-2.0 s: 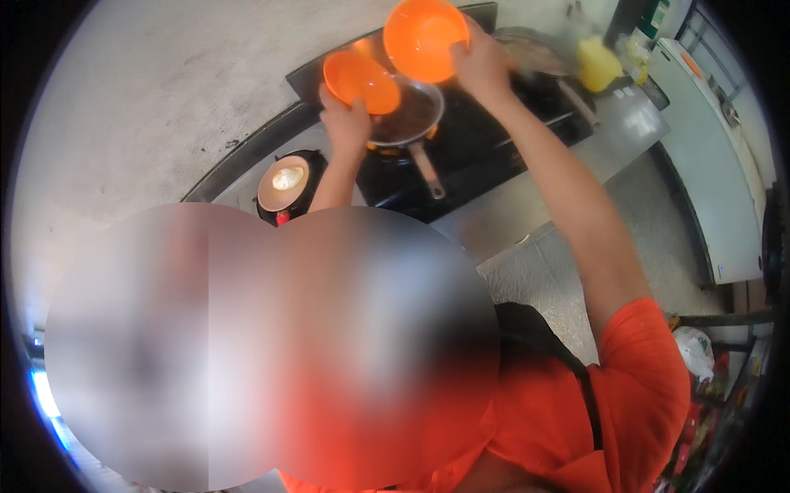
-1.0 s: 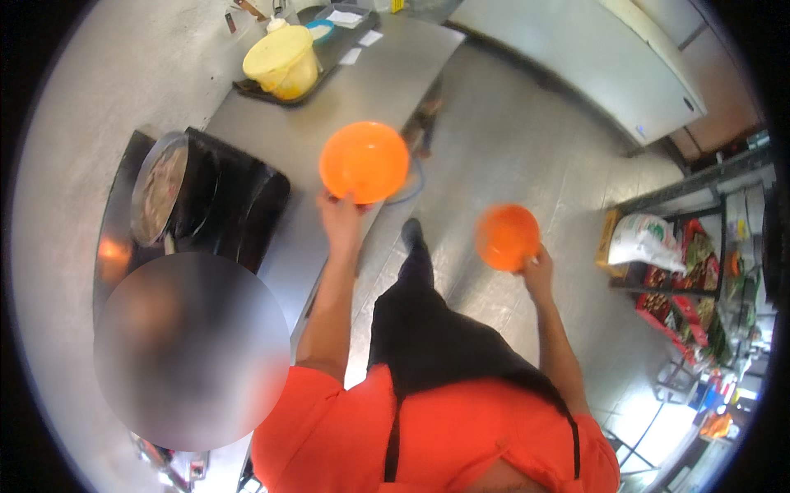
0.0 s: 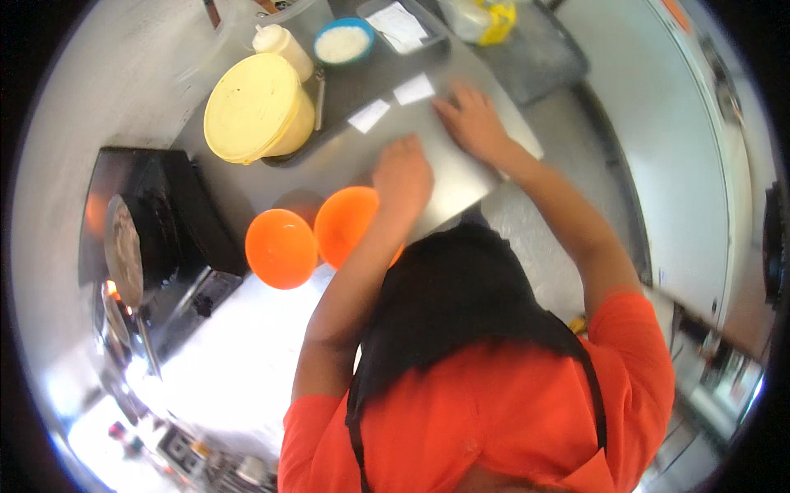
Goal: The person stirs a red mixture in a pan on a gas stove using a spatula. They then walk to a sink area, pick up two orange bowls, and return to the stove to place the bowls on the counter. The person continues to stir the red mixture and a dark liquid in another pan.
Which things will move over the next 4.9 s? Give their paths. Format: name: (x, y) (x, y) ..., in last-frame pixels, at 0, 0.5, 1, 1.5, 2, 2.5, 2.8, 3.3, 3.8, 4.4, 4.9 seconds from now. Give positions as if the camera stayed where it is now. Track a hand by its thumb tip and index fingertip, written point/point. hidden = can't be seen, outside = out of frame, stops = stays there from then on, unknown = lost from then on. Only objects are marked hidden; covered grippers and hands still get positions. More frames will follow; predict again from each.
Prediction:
white paper slip: (368, 116) (370, 117) (459, 161) (461, 160) (464, 159) (467, 163) (476, 144) (464, 125) hidden hidden hidden
white paper slip: (413, 89) (435, 110) (475, 132) (478, 131) (478, 131) (478, 131) (482, 128) (470, 119) hidden hidden hidden
left hand: (416, 158)/(405, 135) (402, 150)/(382, 127) (466, 182)/(462, 168) (454, 184)/(448, 173) (456, 169)/(442, 148) (459, 171)/(450, 172) (468, 149)/(460, 145) (460, 131)/(449, 128) (390, 27)/(355, 24) (427, 329)/(430, 334) (407, 401)/(412, 399)
right hand: (447, 116)/(439, 96) (464, 123)/(452, 107) (496, 134)/(491, 127) (507, 124)/(509, 102) (506, 123)/(513, 100) (507, 119)/(512, 94) (522, 113)/(527, 90) (559, 128)/(561, 116) (561, 228)/(562, 230) (517, 192)/(518, 194) (458, 284)/(459, 275)

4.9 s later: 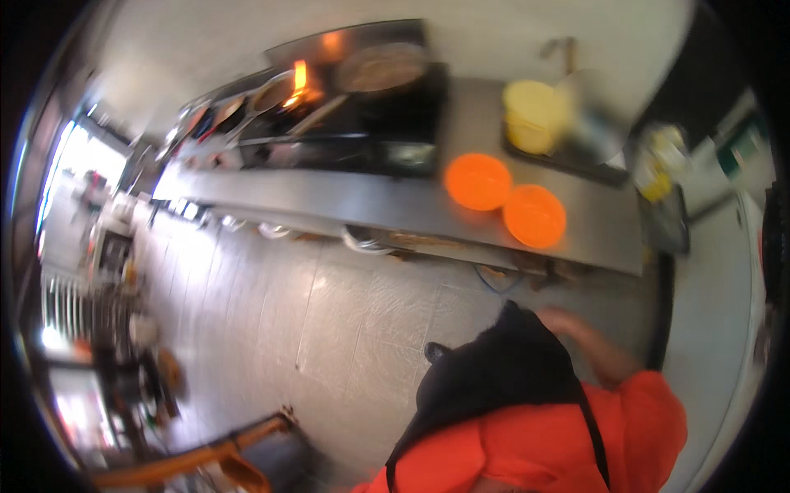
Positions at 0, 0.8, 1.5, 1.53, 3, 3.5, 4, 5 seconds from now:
black spatula with wooden handle: (569, 57) (565, 62) (576, 65) (559, 62) (233, 71) (185, 122) (185, 125) (185, 137)
left hand: (370, 410)/(373, 413) (348, 330)/(350, 334) (213, 185)/(228, 185) (211, 177)/(228, 177) (182, 192)/(189, 191) (170, 159)/(179, 157) (167, 165)/(172, 163) (169, 164)/(172, 165)
right hand: (528, 326)/(529, 324) (558, 41)/(568, 39) (558, 85)/(567, 73) (537, 83)/(548, 70) (222, 85)/(229, 75) (178, 119)/(179, 118) (176, 122)/(178, 122) (176, 132)/(178, 133)

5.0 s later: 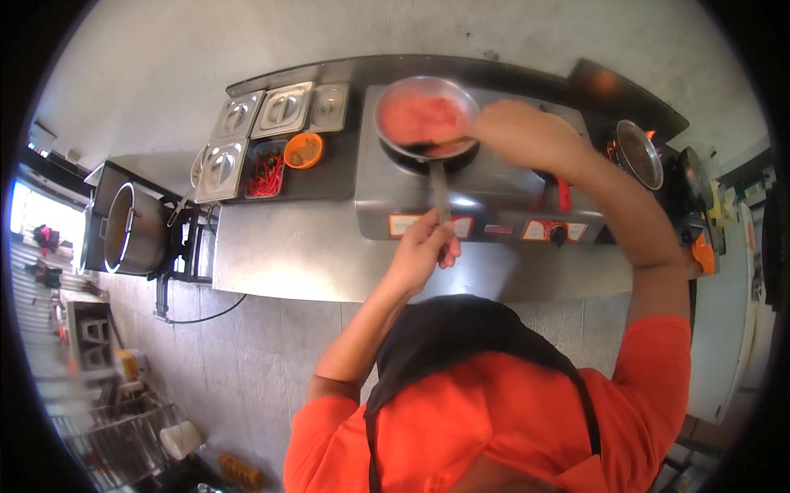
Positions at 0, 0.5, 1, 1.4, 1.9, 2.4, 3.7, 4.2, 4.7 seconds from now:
black spatula with wooden handle: (449, 144) (467, 130) (487, 100) (477, 94) (464, 121) (488, 123) (495, 143) (477, 99) (448, 87)
left hand: (449, 223)/(456, 225) (453, 225)/(463, 219) (461, 226)/(467, 207) (446, 217)/(455, 215) (460, 225)/(465, 219) (459, 221)/(467, 213) (467, 219)/(473, 223) (459, 221)/(466, 219) (440, 222)/(446, 220)
right hand: (501, 135)/(487, 135) (518, 118)/(500, 120) (514, 100)/(513, 99) (511, 83)/(506, 85) (508, 107)/(505, 108) (514, 99)/(515, 100) (529, 116)/(516, 120) (497, 102)/(498, 98) (485, 87)/(484, 86)

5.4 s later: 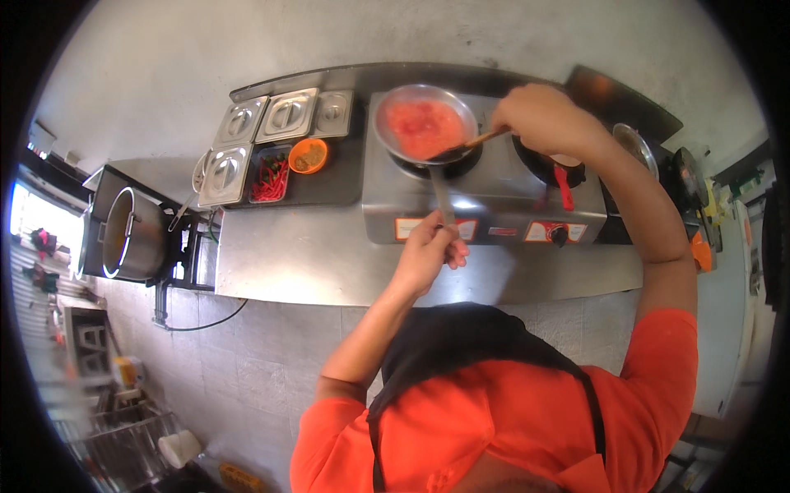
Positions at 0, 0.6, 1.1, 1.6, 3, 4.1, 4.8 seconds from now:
black spatula with wooden handle: (480, 139) (477, 118) (481, 96) (485, 135) (468, 94) (489, 110) (473, 138)
steel frying pan with red mixture: (426, 124) (441, 124) (444, 125) (436, 118) (437, 119) (434, 123) (442, 121)
left hand: (455, 227)/(462, 220) (469, 229)/(477, 220) (471, 230)/(481, 225) (456, 223)/(465, 223) (447, 220)/(455, 214) (466, 225)/(474, 225) (461, 224)/(468, 221)
right hand: (513, 123)/(503, 128) (509, 103)/(502, 103) (495, 93)/(494, 92) (518, 121)/(514, 122) (503, 92)/(499, 91) (510, 111)/(511, 107) (509, 131)/(504, 132)

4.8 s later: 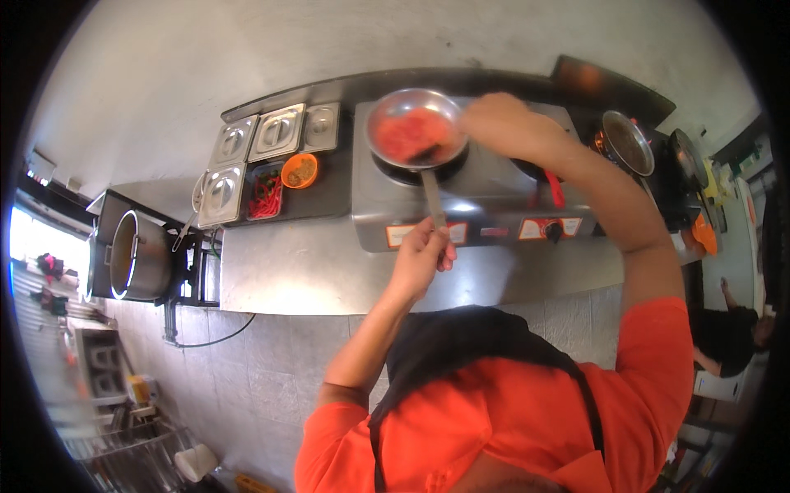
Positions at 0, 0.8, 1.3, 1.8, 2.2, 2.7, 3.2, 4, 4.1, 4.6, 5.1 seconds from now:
black spatula with wooden handle: (449, 142) (468, 129) (455, 148) (464, 132) (439, 98) (442, 116) (458, 115) (422, 126) (439, 138) (423, 95) (435, 112)
left hand: (444, 228)/(452, 225) (447, 231)/(454, 226) (451, 231)/(460, 225) (450, 225)/(458, 229) (428, 225)/(437, 228) (443, 229)/(451, 231) (439, 225)/(449, 218) (449, 232)/(458, 225) stops
right hand: (484, 131)/(480, 132) (505, 112)/(497, 114) (484, 134)/(485, 133) (486, 120)/(488, 116) (463, 95)/(462, 95) (466, 113)/(465, 110) (490, 104)/(487, 103) (456, 130)/(448, 130) (477, 125)/(469, 123) (444, 89)/(446, 89) (457, 107)/(458, 102)

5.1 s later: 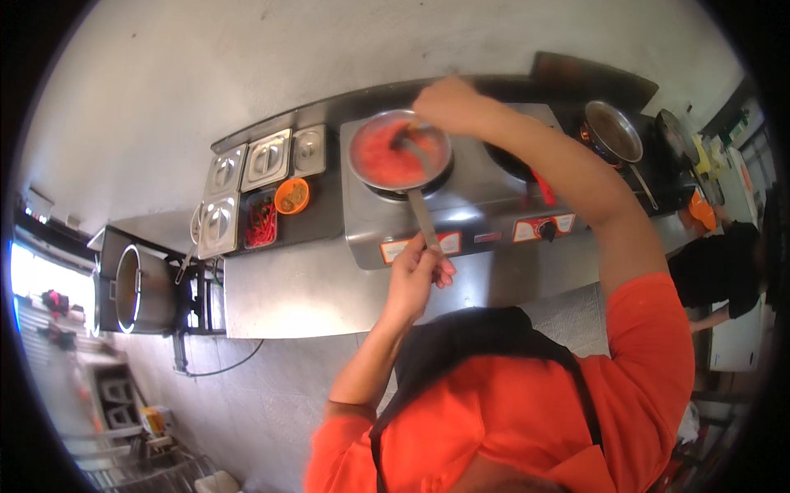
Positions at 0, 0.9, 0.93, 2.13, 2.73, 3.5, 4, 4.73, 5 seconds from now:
black spatula with wooden handle: (413, 126) (445, 167) (445, 169) (459, 166) (640, 342) (630, 315) (661, 308) (688, 154) (666, 142)
left hand: (434, 244)/(443, 241) (395, 238)/(403, 229) (394, 240)/(401, 230) (423, 253)/(434, 247) (571, 298)/(566, 294) (501, 183)/(494, 183) (589, 284)/(581, 284) (629, 206)/(629, 209) (641, 203)/(635, 200)
right hand: (434, 119)/(435, 113) (471, 208)/(469, 182) (469, 209)/(467, 183) (480, 203)/(482, 187) (635, 359)/(630, 352) (626, 326)/(621, 330) (653, 318)/(652, 322) (710, 169)/(705, 158) (682, 134)/(676, 133)

